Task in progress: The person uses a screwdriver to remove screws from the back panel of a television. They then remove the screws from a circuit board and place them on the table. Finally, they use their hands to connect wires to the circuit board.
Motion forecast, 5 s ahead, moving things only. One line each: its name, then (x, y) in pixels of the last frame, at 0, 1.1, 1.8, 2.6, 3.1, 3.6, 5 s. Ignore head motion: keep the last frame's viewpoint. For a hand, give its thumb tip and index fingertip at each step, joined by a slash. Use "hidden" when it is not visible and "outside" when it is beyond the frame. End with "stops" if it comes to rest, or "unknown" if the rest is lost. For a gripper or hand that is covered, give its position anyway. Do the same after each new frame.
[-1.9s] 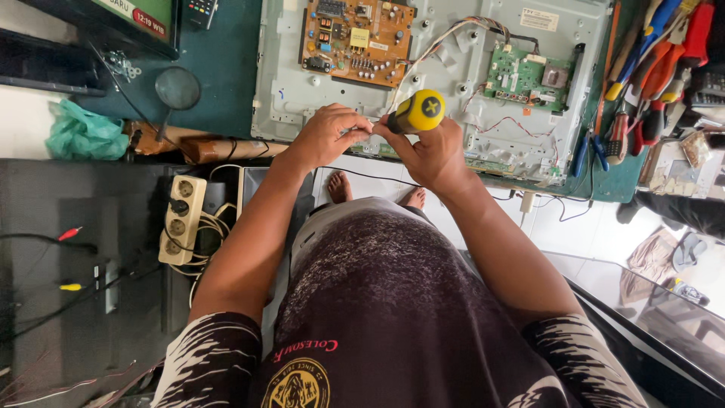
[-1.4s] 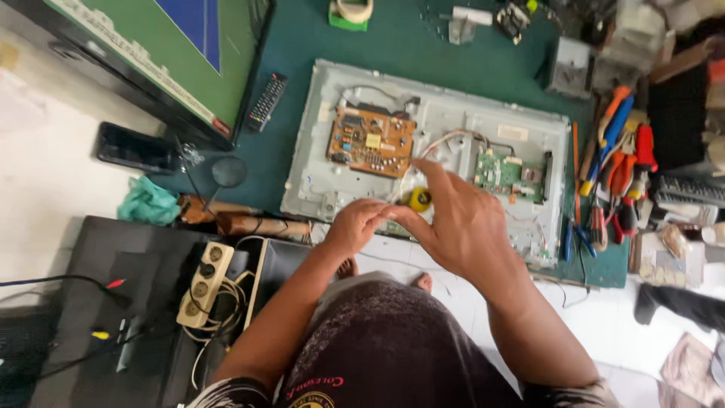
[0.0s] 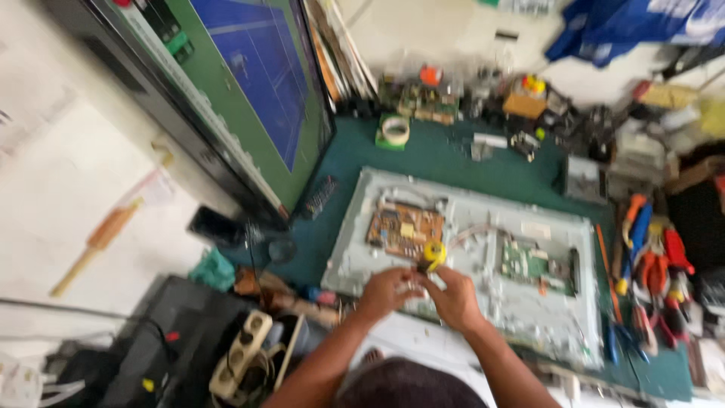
yellow and black screwdriver: (428, 261) (441, 262) (463, 245) (429, 241) (438, 234) (431, 230) (436, 240)
left hand: (421, 293)/(418, 280) (405, 291)/(403, 292) (400, 285)/(409, 271) (407, 274)/(411, 266) (409, 269)/(416, 261) (421, 257)/(428, 251) (409, 282)/(408, 278)
right hand: (419, 280)/(422, 271) (421, 272)/(423, 265) (438, 256)/(440, 252) (413, 252)/(418, 249) (448, 218)/(424, 216) (453, 213)/(424, 214) (417, 252)/(423, 243)

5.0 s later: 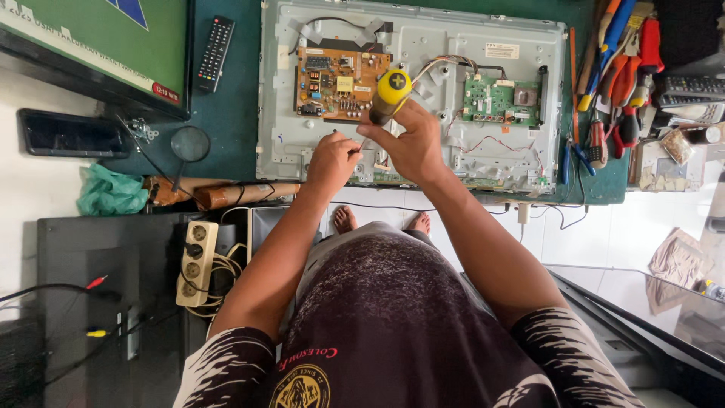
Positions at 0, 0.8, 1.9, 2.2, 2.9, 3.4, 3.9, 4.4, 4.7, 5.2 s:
yellow and black screwdriver: (383, 108) (524, 90) (655, 80) (687, 91) (709, 110) (711, 125) (681, 140) (664, 142) (664, 134) (594, 88)
flat metal bracket: (362, 165) (362, 165) (362, 165) (362, 165) (353, 164) (348, 126) outside outside outside outside
left hand: (360, 155)/(358, 151) (356, 146)/(353, 151) (342, 137)/(343, 152) (327, 158)/(335, 163) (361, 173)/(315, 166) (362, 142)/(313, 140) outside outside outside (334, 126)/(334, 114)
right hand: (360, 129)/(367, 114) (479, 107)/(487, 109) (595, 99)/(606, 88) (639, 106)/(647, 98) (659, 124)/(662, 115) (656, 132)/(667, 123) (636, 141)/(643, 133) (620, 144)/(627, 134) (620, 136)/(629, 125) (545, 102)/(550, 95)

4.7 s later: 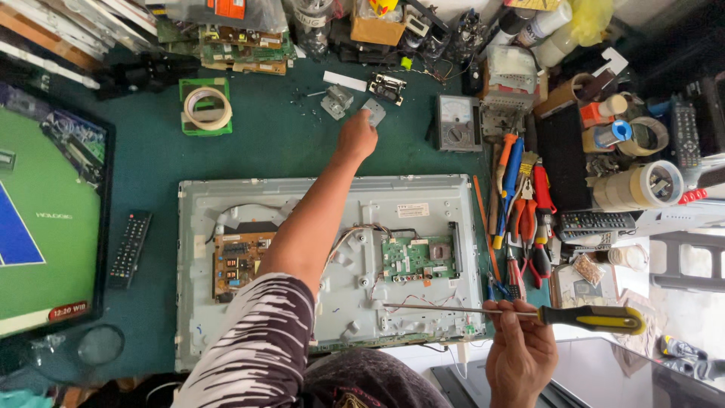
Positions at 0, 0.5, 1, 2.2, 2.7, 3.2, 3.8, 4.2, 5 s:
yellow and black screwdriver: (546, 315) (475, 281) (289, 334) (206, 326) (212, 327) (184, 312) (160, 338) (152, 365) (201, 303)
flat metal bracket: (373, 111) (352, 124) stops
left hand: (369, 125)/(366, 113) (252, 302)/(251, 289) (206, 363)/(209, 350) (236, 311)/(241, 304) (234, 312)/(241, 306) (218, 317)/(224, 303) (208, 325)/(221, 308) (208, 318)/(213, 311) (209, 336)/(213, 318)
right hand: (511, 313)/(516, 301) (437, 291)/(440, 284) (264, 354)/(259, 349) (194, 348)/(199, 340) (198, 347)/(204, 339) (179, 354)/(202, 332) (127, 340)/(175, 313) (120, 364)/(145, 344) (198, 335)/(222, 336)

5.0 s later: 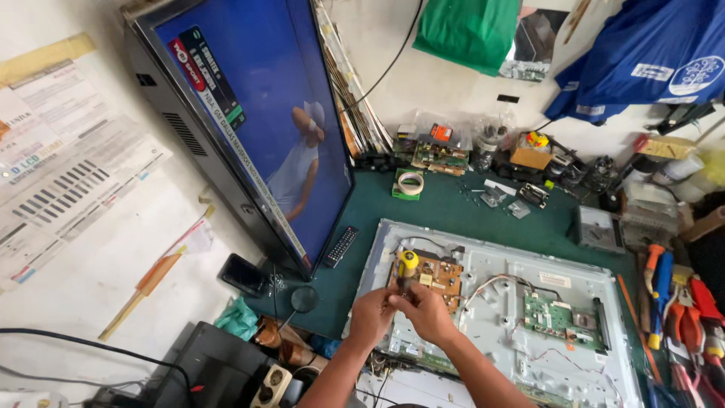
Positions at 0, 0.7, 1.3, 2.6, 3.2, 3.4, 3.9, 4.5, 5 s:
yellow and black screwdriver: (404, 275) (400, 268) (403, 272) (414, 284) (404, 290) (405, 291) (404, 292) (405, 291) (396, 296)
left hand: (401, 301)/(402, 297) (396, 324)/(394, 318) (391, 325)/(393, 323) (390, 331)/(395, 320) (393, 333)/(394, 329) (394, 333)/(395, 331) (394, 335)/(395, 333) (395, 337)/(395, 336) (393, 331)/(393, 331)
right hand: (394, 298)/(408, 307) (391, 293)/(390, 280) (390, 296)/(401, 289) (395, 299)/(397, 291) (388, 305)/(392, 299) (390, 307)/(394, 300) (389, 308)/(391, 301) (391, 309)/(395, 302) (385, 310)/(394, 313)

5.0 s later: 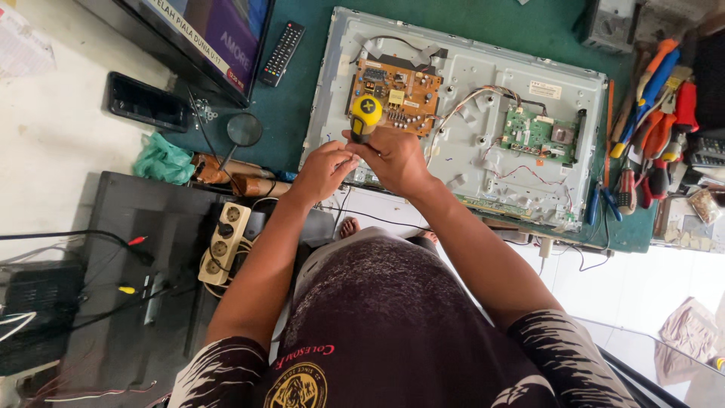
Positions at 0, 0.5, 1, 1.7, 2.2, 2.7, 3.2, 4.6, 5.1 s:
yellow and black screwdriver: (362, 125) (369, 122) (353, 121) (355, 117) (367, 114) (374, 110) (378, 120) (468, 120) (403, 133)
left hand: (357, 162)/(356, 161) (361, 161)/(357, 157) (359, 149)/(354, 148) (346, 164)/(345, 164) (349, 163)/(348, 161) (350, 168)/(346, 167) (350, 168)/(343, 165) (346, 162)/(338, 150) (360, 183)/(340, 176)
right hand: (348, 144)/(359, 147) (388, 99)/(344, 99) (367, 134)/(335, 128) (343, 141)/(346, 133) (350, 146)/(353, 126) (356, 146)/(357, 131) (362, 144)/(368, 143) (428, 137)/(436, 125) (381, 148)/(381, 140)

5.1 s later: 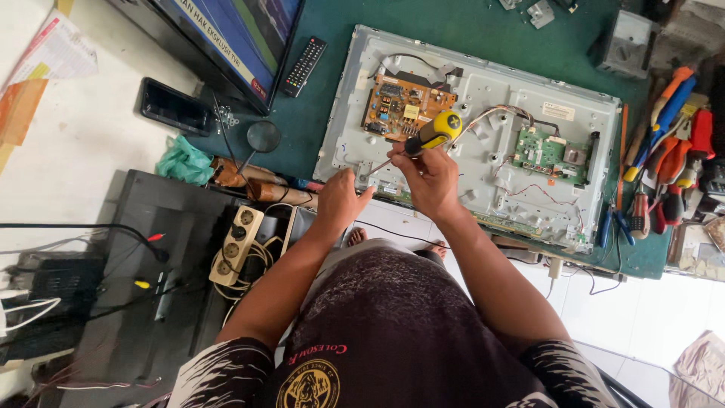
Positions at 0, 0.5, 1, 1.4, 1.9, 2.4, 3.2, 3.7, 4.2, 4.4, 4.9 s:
yellow and black screwdriver: (419, 143) (413, 144) (394, 141) (386, 139) (437, 132) (619, 141) outside outside outside outside outside
bent metal bracket: (361, 176) (361, 176) (361, 176) (361, 176) (363, 177) (402, 116) (487, 27) (475, 14) outside hidden hidden
left hand: (373, 192)/(353, 184) (373, 191)/(352, 184) (373, 189)/(352, 182) (372, 189)/(352, 183) (378, 186)/(356, 181) (413, 127)/(405, 147) (494, 38)/(473, 52) (482, 21)/(461, 11) (478, 11)/outside (487, 42)/(493, 30) (454, 225)/(460, 215)
right hand: (396, 156)/(397, 149) (393, 158)/(391, 150) (378, 156)/(382, 150) (365, 159)/(370, 149) (402, 149)/(406, 140) (558, 141)/(568, 136) (718, 163)/outside (693, 202)/(702, 202) (721, 210)/outside outside outside

